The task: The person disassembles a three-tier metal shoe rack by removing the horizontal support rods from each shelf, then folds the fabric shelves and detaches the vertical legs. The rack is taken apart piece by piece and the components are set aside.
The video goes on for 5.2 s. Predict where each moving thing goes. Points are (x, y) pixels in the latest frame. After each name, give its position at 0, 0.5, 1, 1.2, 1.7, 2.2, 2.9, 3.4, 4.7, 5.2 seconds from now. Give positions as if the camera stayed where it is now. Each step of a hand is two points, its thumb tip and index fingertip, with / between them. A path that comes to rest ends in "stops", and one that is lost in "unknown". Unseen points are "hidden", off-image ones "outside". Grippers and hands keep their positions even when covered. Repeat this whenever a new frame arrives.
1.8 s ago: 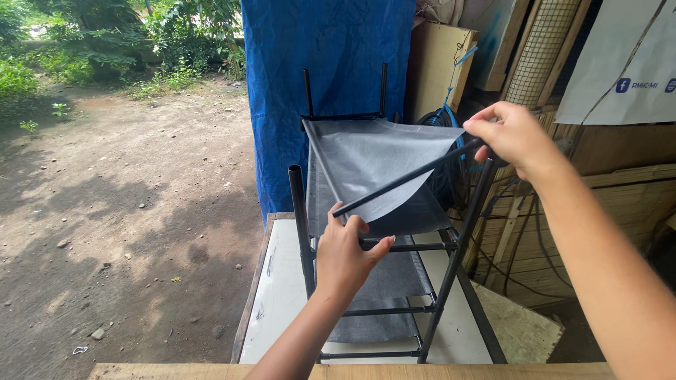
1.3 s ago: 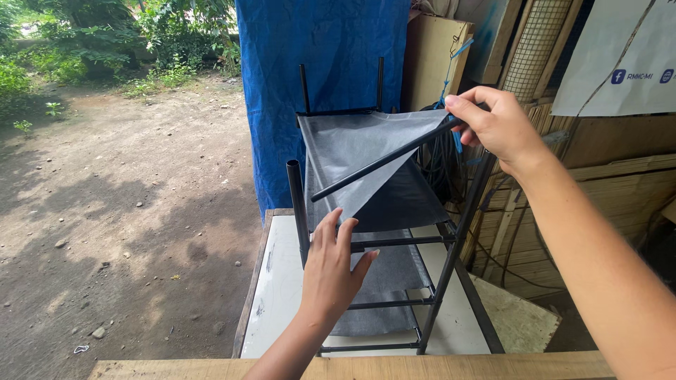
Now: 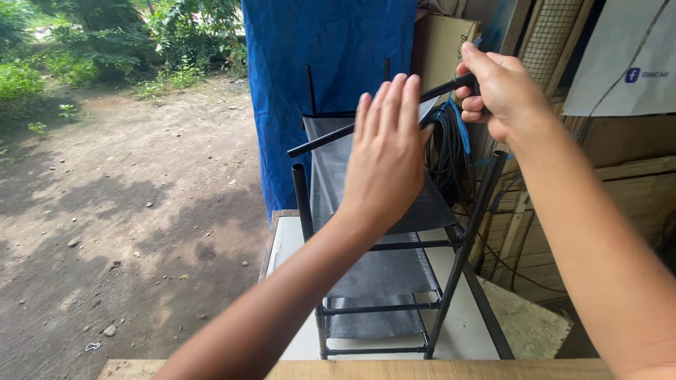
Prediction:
short black metal rod: (372, 121) (370, 140) (365, 131) (365, 132) (360, 118) (356, 115) (363, 245) (355, 223) (373, 165) (376, 161)
gray fabric shelf with side rods: (336, 158) (351, 169) (354, 176) (358, 178) (358, 166) (388, 158) (387, 158) (375, 172) (340, 127) (342, 121)
black plastic corner connector: (340, 249) (340, 249) (340, 249) (340, 249) (340, 249) (340, 249) (340, 249) (369, 221) (369, 212) (367, 191)
black plastic corner connector: (470, 82) (456, 103) (456, 102) (457, 103) (458, 101) (500, 96) (506, 77) hidden (446, 259) hidden
left hand: (427, 127)/(408, 76) (427, 114)/(415, 129) (424, 115)/(414, 103) (420, 121)/(406, 122) (430, 105)/(417, 98) (393, 96)/(372, 115) (359, 177)/(361, 208) (354, 168)/(356, 186) (359, 135)/(356, 137) (360, 123)/(366, 125)
right hand: (468, 45)/(464, 74) (460, 77)/(461, 92) (463, 76)/(456, 96) (463, 76)/(457, 97) (466, 74)/(459, 95) (507, 70)/(501, 89) (502, 48)/(500, 61) (435, 217)/(435, 212) (379, 172)/(394, 192) (408, 155)/(391, 174)

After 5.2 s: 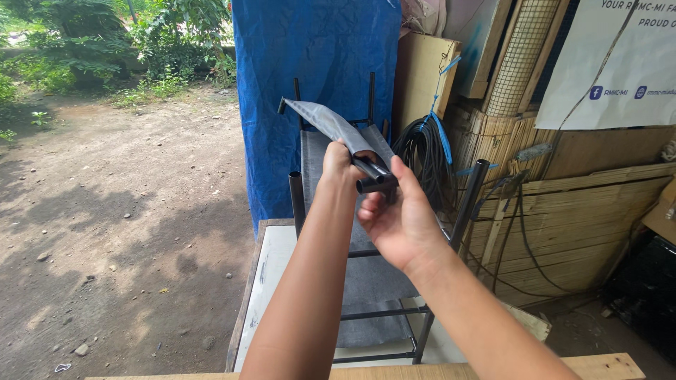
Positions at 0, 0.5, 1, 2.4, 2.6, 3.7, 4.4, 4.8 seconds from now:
short black metal rod: (365, 168) (357, 229) (374, 236) (358, 234) (359, 230) (375, 220) stops
gray fabric shelf with side rods: (333, 129) (339, 151) (342, 152) (349, 135) (336, 147) (335, 151) (331, 149) (329, 144)
black plastic corner connector: (376, 185) (392, 195) (401, 197) (394, 208) (390, 204) (393, 210) (375, 200) (381, 173)
left hand: (351, 131)/(357, 133) (353, 182)/(363, 179) (380, 165)/(387, 181) (370, 179)/(372, 192) (367, 177)/(370, 188) (359, 154)/(367, 169) (357, 155)/(361, 168) (356, 151)/(358, 167)
right hand: (398, 162)/(382, 179) (393, 171)/(386, 181) (391, 182)/(389, 190) (399, 225)/(402, 198) (396, 215)/(389, 175) (389, 181)/(391, 184) (377, 223)/(394, 187) (370, 180)/(401, 182)

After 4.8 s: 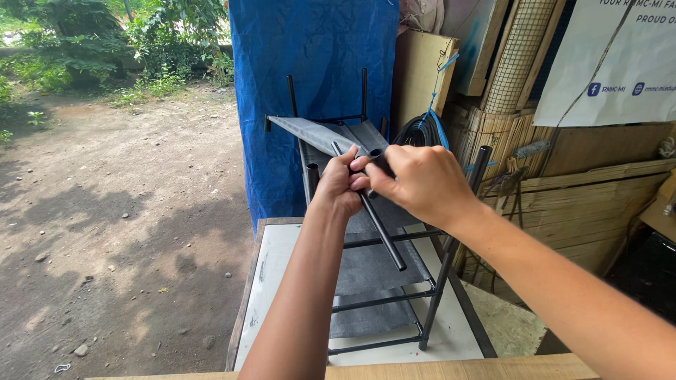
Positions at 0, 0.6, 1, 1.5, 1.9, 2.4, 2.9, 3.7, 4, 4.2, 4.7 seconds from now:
short black metal rod: (370, 208) (359, 208) (361, 207) (367, 202) (362, 211) (362, 212) (366, 208) (349, 204) (344, 226) (335, 248) (380, 246)
gray fabric shelf with side rods: (325, 137) (324, 142) (323, 136) (329, 133) (324, 133) (325, 128) (327, 127) (354, 147) (358, 169) (357, 177) (355, 157)
black plastic corner connector: (379, 160) (380, 179) (377, 179) (384, 200) (385, 206) (380, 206) (384, 185) (438, 201) (473, 204) hidden hidden
black plastic corner connector: hidden hidden hidden hidden hidden hidden (442, 250) (442, 250) (442, 250) (443, 251) (424, 184)
left hand: (352, 144)/(354, 160) (346, 150)/(347, 160) (348, 145)/(350, 156) (359, 139)/(359, 150) (358, 146)/(358, 162) (362, 146)/(363, 158) (364, 143)/(362, 156) (353, 140)/(346, 153) (350, 162)/(345, 177) (352, 195)/(353, 210) (388, 174)/(389, 197)
right hand: (368, 170)/(398, 172) (393, 186)/(389, 161) (369, 189)/(379, 163) (384, 165)/(393, 185) (388, 172)/(393, 194) (392, 182)/(397, 178) (377, 188)/(393, 177) (436, 179)/(436, 170) (452, 164)/(446, 168) (428, 238)/(459, 243) (417, 166)/(411, 186)

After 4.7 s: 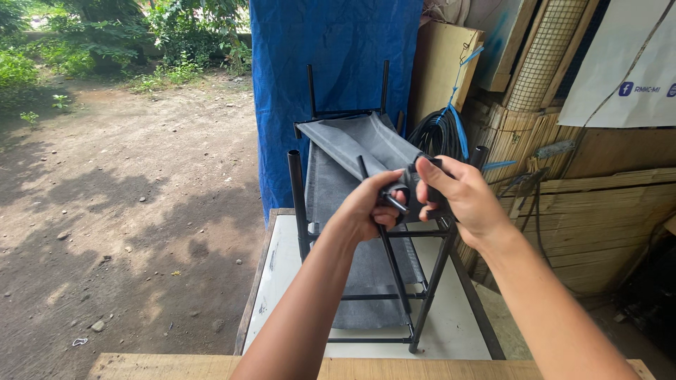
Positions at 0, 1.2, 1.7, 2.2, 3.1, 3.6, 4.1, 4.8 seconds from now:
short black metal rod: (386, 241) (399, 177) (418, 206) (482, 205) (403, 165) (399, 165) (395, 165) (419, 168)
gray fabric shelf with side rods: (364, 150) (354, 162) (348, 161) (340, 161) (340, 165) (337, 162) (344, 163) (342, 161)
black plastic corner connector: (430, 179) (431, 159) (424, 169) (415, 143) (409, 167) (398, 171) (399, 177) (400, 185)
left hand: (398, 168)/(397, 193) (418, 113)/(419, 145) (379, 111)/(406, 145) (364, 117)/(390, 132) (420, 157)/(401, 154) (412, 160)/(388, 185) (387, 175)/(382, 204) (383, 174)/(397, 186)
right hand: (426, 161)/(419, 182) (421, 166)/(410, 176) (406, 198)/(414, 179) (465, 198)/(441, 180) (394, 139)/(390, 156) (379, 138)/(388, 153) (375, 155)/(382, 169) (415, 133)/(408, 161)

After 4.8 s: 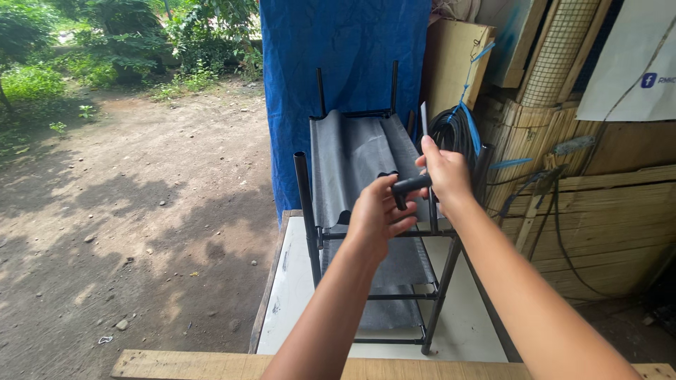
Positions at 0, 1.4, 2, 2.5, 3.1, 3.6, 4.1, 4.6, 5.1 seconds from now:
short black metal rod: (429, 169) (406, 194) (447, 215) (450, 179) (461, 187) (431, 194) (422, 203) (427, 220) (418, 212)
gray fabric shelf with side rods: (351, 164) (347, 160) (349, 163) (357, 151) (351, 149) (349, 152) (346, 151) (345, 159) (339, 152)
black plastic corner connector: (409, 187) (407, 194) (423, 195) (420, 189) (431, 189) (414, 195) (406, 195) (403, 197) (398, 197)
left hand: (392, 176)/(407, 188) (396, 142)/(383, 162) (399, 148)/(399, 163) (394, 147)/(396, 163) (377, 143)/(385, 158) (374, 147)/(376, 160) (371, 148)/(374, 162) (374, 152)/(374, 167) (371, 154)/(374, 166)
right hand: (424, 134)/(418, 163) (409, 200)/(424, 189) (416, 194)/(422, 196) (423, 198)/(450, 164) (432, 164)/(444, 168) (413, 209)/(424, 181) (390, 191)/(421, 199) (422, 176)/(404, 191) (384, 209)/(416, 201)

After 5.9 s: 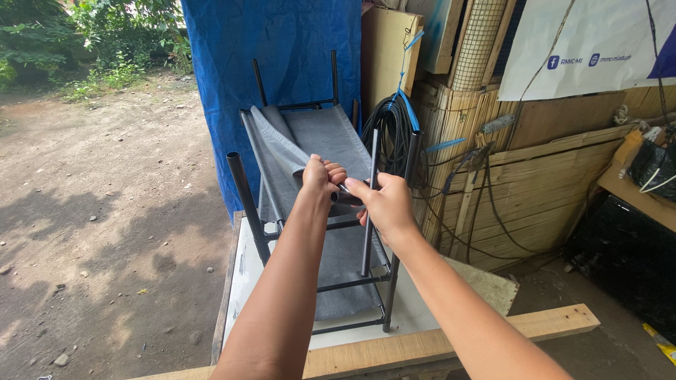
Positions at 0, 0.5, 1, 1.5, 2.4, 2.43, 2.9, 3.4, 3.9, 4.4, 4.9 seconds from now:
short black metal rod: (371, 203) (380, 222) (372, 222) (406, 206) (433, 254) (431, 257) (416, 266) (414, 274) (425, 281) (429, 288) (425, 295)
gray fabric shelf with side rods: (285, 151) (287, 135) (291, 147) (293, 140) (303, 131) (303, 132) (305, 135) (310, 130) (311, 134) stops
black plastic corner connector: (346, 198) (359, 193) (361, 204) (385, 189) (423, 245) (420, 248) (407, 264) (404, 276) (411, 293) stops
left hand: (317, 154)/(320, 166) (313, 140)/(320, 161) (321, 157)/(331, 170) (320, 153)/(324, 169) (326, 158)/(330, 177) (325, 159)/(330, 177) (322, 157)/(326, 175) (324, 151)/(327, 171) stops
right hand: (349, 180)/(356, 193) (368, 185)/(360, 193) (351, 208)/(365, 209) (379, 192)/(396, 191) (422, 250)/(426, 244) (422, 252)/(424, 246) (418, 265)/(415, 255) (413, 276)/(412, 269) (411, 268)/(422, 273) (417, 279)/(431, 282) (423, 273)/(437, 278)

